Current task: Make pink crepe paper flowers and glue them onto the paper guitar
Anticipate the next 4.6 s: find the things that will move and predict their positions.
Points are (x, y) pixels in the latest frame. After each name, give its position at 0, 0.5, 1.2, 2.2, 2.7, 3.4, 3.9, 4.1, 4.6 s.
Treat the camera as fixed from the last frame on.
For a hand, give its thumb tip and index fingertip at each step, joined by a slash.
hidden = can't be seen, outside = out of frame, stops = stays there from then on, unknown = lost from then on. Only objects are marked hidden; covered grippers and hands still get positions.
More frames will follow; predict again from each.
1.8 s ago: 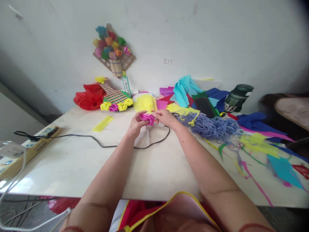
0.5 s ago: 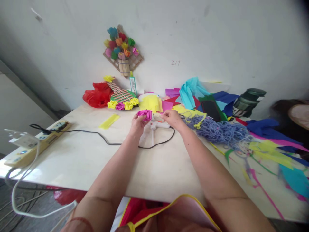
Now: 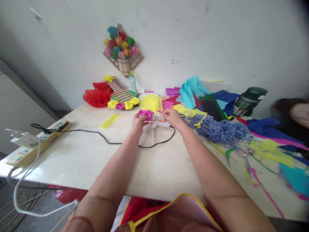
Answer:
pink crepe paper flower: (147, 115) (153, 118) (158, 118) (156, 116) (152, 115) (149, 115) (150, 116) stops
thin wooden stick: (163, 115) (164, 113) (165, 109) (165, 109) (173, 104) (164, 113) (159, 115) stops
left hand: (147, 116)/(144, 113) (153, 120)/(151, 115) (153, 116)/(156, 116) (155, 117)/(153, 115) (152, 116)/(149, 113) (148, 116)/(146, 113) (150, 116)/(147, 111) stops
right hand: (161, 114)/(163, 118) (159, 113)/(163, 116) (161, 112)/(163, 114) (160, 112)/(164, 115) (170, 102)/(170, 110) (161, 113)/(166, 121) (161, 115)/(162, 116) stops

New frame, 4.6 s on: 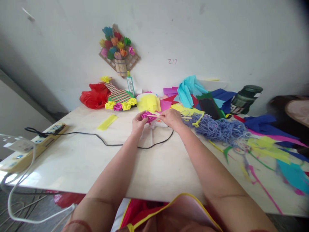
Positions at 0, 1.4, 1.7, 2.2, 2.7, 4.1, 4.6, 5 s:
thin wooden stick: (157, 116) (156, 116) (156, 116) (156, 116) (156, 117) (156, 116) (156, 117) (166, 118)
right hand: (158, 117)/(160, 116) (159, 115)/(160, 116) (158, 115)/(160, 117) (158, 115)/(159, 116) (156, 116)/(159, 117) (158, 115)/(157, 116) (155, 116)/(156, 116) (155, 118)/(150, 113)

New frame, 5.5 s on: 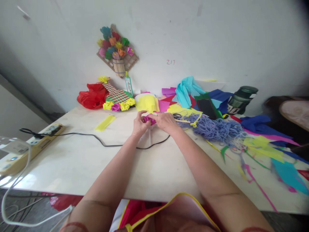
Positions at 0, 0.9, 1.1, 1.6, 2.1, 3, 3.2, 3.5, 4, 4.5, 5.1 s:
thin wooden stick: (167, 119) (169, 120) (169, 120) (168, 120) (163, 117) (160, 109) (161, 111) (162, 113) stops
left hand: (149, 122)/(147, 113) (150, 121)/(147, 114) (149, 120)/(146, 113) (148, 120)/(143, 112) (145, 117)/(140, 111) (152, 121)/(147, 111) (152, 120)/(147, 111) (152, 121)/(148, 113) (152, 121)/(149, 114) (153, 121)/(150, 114) (153, 122)/(151, 115)
right hand: (154, 119)/(148, 116) (154, 118)/(150, 116) (154, 117)/(152, 115) (153, 117)/(154, 116) (156, 115)/(157, 116) (158, 108)/(159, 114) (160, 108)/(159, 111) (160, 112)/(163, 115) (162, 115)/(166, 118) stops

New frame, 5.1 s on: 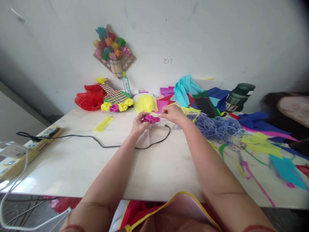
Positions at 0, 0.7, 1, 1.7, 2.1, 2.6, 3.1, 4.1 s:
right hand: (160, 115)/(162, 116) (160, 115)/(162, 116) (160, 115)/(162, 116) (158, 115)/(160, 115) (159, 115)/(159, 113) (160, 117)/(152, 114) (156, 117)/(151, 115) (156, 119)/(154, 118)

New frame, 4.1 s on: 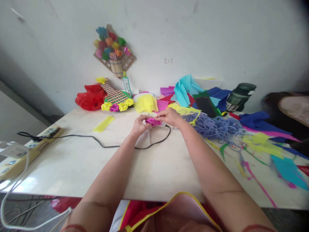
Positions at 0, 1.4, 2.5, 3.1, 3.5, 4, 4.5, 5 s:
right hand: (157, 119)/(155, 118) (157, 118)/(152, 115) (158, 116)/(153, 111) (158, 117)/(153, 114) (157, 118)/(151, 114) (157, 116)/(153, 114) (157, 117)/(155, 118) (156, 116)/(152, 113)

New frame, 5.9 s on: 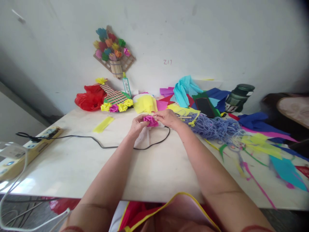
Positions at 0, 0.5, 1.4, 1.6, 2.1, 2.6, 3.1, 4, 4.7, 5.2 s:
left hand: (150, 122)/(150, 117) (148, 123)/(150, 116) (144, 118)/(142, 112) (145, 117)/(142, 112) (149, 120)/(148, 114) (153, 124)/(152, 116) (150, 121)/(149, 114) (152, 124)/(152, 118) (150, 124)/(153, 118) (148, 118)/(150, 120)
right hand: (155, 117)/(152, 116) (155, 118)/(153, 118) (157, 113)/(158, 116) (156, 116)/(158, 119) (157, 114)/(157, 117) (155, 114)/(156, 118) (156, 111)/(155, 114) (154, 115)/(153, 113) (155, 116)/(151, 114) (152, 119)/(148, 117)

